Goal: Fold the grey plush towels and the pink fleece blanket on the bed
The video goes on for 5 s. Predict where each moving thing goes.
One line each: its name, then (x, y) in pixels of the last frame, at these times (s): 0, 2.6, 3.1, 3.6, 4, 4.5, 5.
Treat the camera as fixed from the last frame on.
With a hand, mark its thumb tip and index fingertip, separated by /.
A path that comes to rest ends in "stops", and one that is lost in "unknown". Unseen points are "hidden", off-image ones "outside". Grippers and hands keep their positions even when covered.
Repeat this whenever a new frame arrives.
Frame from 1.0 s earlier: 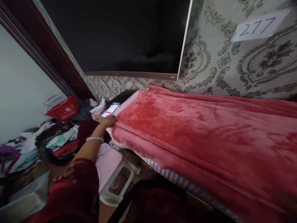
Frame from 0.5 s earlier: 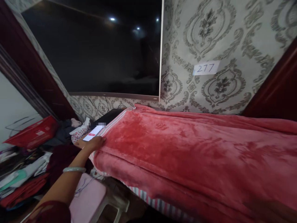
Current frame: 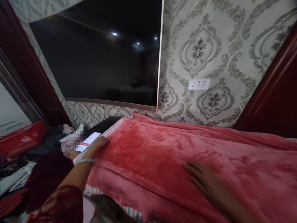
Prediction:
pink fleece blanket: (204, 170) (189, 159) (206, 165) (184, 157) (192, 152) (196, 155) (197, 157)
left hand: (110, 138)/(107, 138) (123, 128)/(120, 129) (111, 138)/(108, 138) unknown

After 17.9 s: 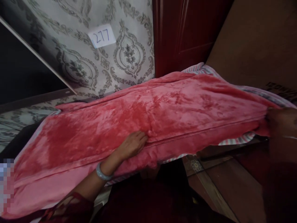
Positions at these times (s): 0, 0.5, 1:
pink fleece blanket: (135, 121) (138, 121) (146, 117)
left hand: (146, 141)/(147, 142) (145, 114)/(147, 108) (147, 112)/(147, 103)

